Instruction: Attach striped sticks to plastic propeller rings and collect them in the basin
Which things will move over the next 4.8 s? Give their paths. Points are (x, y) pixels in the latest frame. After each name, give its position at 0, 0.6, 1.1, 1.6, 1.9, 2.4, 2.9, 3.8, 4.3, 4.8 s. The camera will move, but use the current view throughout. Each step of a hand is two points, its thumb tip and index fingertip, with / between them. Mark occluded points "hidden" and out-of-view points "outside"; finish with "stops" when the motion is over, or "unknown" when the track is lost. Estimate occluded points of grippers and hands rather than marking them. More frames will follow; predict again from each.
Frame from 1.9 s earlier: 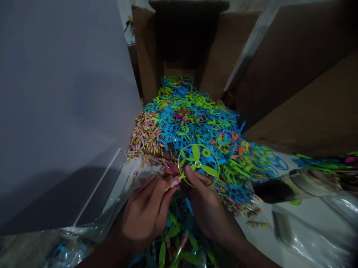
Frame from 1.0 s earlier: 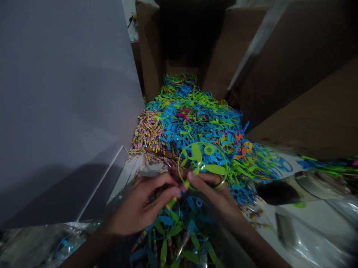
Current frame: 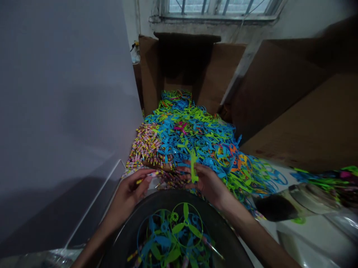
green propeller ring: (194, 167) (185, 208) (188, 221) (186, 234) (184, 225) stops
pink striped stick: (147, 177) (163, 188) (160, 196) (161, 206) (211, 244) stops
blue propeller ring: hidden hidden hidden hidden hidden hidden (194, 162) (188, 169) (182, 184) (188, 198)
pink striped stick: hidden hidden hidden hidden hidden hidden hidden (161, 162) (167, 165) (175, 179)
bunch of striped sticks: hidden hidden hidden hidden hidden hidden hidden (152, 168) (152, 168) (157, 180)
left hand: (152, 176)/(154, 173) (174, 189)/(174, 187) (174, 198)/(171, 206) (171, 214)/(169, 218) (159, 179)/(164, 189) (171, 184)/(173, 179) unknown
right hand: (191, 164)/(187, 164) (187, 185)/(180, 185) (178, 205)/(181, 215) (174, 216)/(177, 232) (186, 206)/(178, 202) (185, 172)/(185, 171) (196, 155)/(193, 157) (187, 165)/(188, 161) (183, 172)/(179, 175) (180, 186)/(182, 188)

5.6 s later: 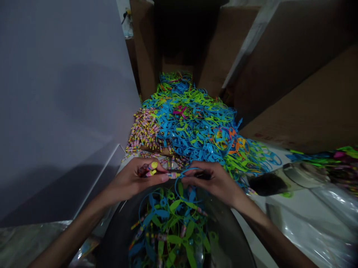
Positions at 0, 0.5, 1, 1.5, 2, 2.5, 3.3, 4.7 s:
blue propeller ring: (190, 187) (186, 205) (195, 211) (195, 211) (195, 211) hidden hidden hidden
pink striped stick: (170, 176) (166, 191) hidden hidden hidden hidden hidden hidden
bunch of striped sticks: (152, 169) (153, 181) (138, 169) (144, 171) (167, 197) (181, 216) (178, 217) (163, 200)
blue propeller ring: hidden hidden (201, 160) (210, 145) (192, 161) (191, 161) (200, 161) (237, 164)
pink striped stick: hidden hidden hidden hidden (175, 170) (185, 184) (182, 185) (200, 187)
left hand: (170, 176)/(166, 180) (170, 192)/(162, 195) (150, 151)/(151, 163) (157, 155)/(152, 157) (180, 172)/(178, 178) (187, 187)/(186, 194) (185, 186)/(182, 195) (172, 170)/(173, 182)
right hand: (181, 179)/(184, 183) (175, 195)/(177, 197) (192, 162)/(189, 153) (203, 146)/(205, 133) (199, 150)/(190, 151) (203, 152)/(181, 150) (202, 155)/(184, 152) (215, 167)/(199, 171)

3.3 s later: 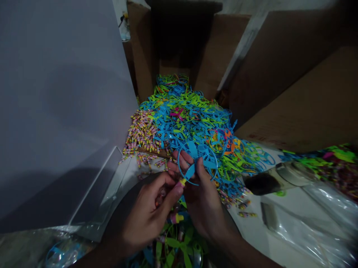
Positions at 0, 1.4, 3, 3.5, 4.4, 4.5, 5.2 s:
bunch of striped sticks: (176, 218) (160, 202) hidden (141, 167) (149, 172) (150, 172) (141, 161)
blue propeller ring: (197, 162) (232, 164) (191, 215) hidden hidden hidden hidden
pink striped stick: (180, 186) (197, 188) hidden hidden hidden hidden hidden
blue propeller ring: hidden hidden (234, 127) (184, 183) (181, 197) (183, 198) (162, 188)
pink striped stick: hidden hidden hidden (158, 165) (164, 175) (166, 178) (158, 169)
left hand: (182, 187)/(179, 196) (169, 171)/(170, 184) unknown
right hand: (198, 156)/(181, 153) (211, 168)/(196, 172) (229, 124)/(232, 124) (180, 173)/(180, 172) (174, 184)/(176, 190) (175, 186)/(176, 190) (172, 179)/(172, 175)

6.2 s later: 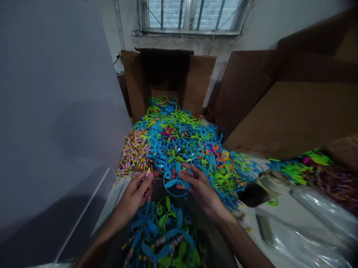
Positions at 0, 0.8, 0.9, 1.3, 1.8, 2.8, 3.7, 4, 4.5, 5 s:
blue propeller ring: (178, 179) (177, 175) (180, 172) (183, 173) (185, 176) (182, 179) (177, 215) (177, 215) (177, 215) hidden
blue propeller ring: hidden hidden hidden hidden hidden hidden hidden hidden (193, 159) (170, 188)
right hand: (181, 171)/(181, 165) (180, 169)/(168, 165) (177, 172)/(165, 168) (178, 172)/(164, 172) (177, 177)/(163, 177) (173, 180)/(161, 178) (213, 162)/(212, 163) (207, 148)/(206, 149) (203, 144)/(202, 148) (168, 179)/(169, 177)

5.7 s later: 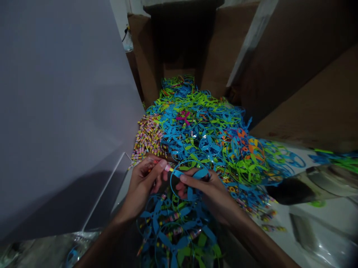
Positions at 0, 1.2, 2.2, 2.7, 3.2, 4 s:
pink striped stick: (164, 166) (169, 173) hidden hidden hidden hidden
green propeller ring: hidden hidden (230, 155) (181, 191) (181, 196) (185, 205)
pink striped stick: hidden hidden (159, 170) (163, 168) (166, 172) (167, 174)
left hand: (165, 161)/(165, 169) (170, 169)/(167, 172) (168, 167)/(173, 163) (159, 159)/(164, 166) (169, 163)/(166, 174) (169, 164)/(166, 177)
right hand: (181, 175)/(181, 180) (182, 178)/(183, 190) (225, 146)/(222, 149) (175, 182)/(178, 186) (174, 188)/(178, 194) (176, 188)/(177, 197)

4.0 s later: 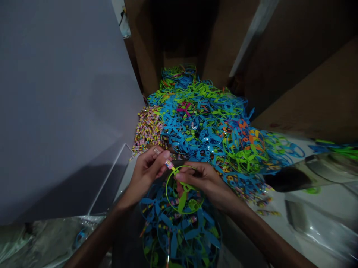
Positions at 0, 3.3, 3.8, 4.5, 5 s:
magenta propeller ring: (184, 108) (200, 133) (194, 149) (204, 144) (205, 149)
bunch of striped sticks: hidden (161, 142) (146, 136) (166, 152) (167, 157)
left hand: (170, 152)/(166, 165) (170, 129)/(170, 133) (156, 132)/(154, 132) (180, 148)/(171, 148) (181, 152)/(177, 152)
right hand: (176, 175)/(177, 183) (199, 129)/(197, 129) (194, 139)/(192, 141) (199, 143)/(199, 144) (200, 147)/(196, 150)

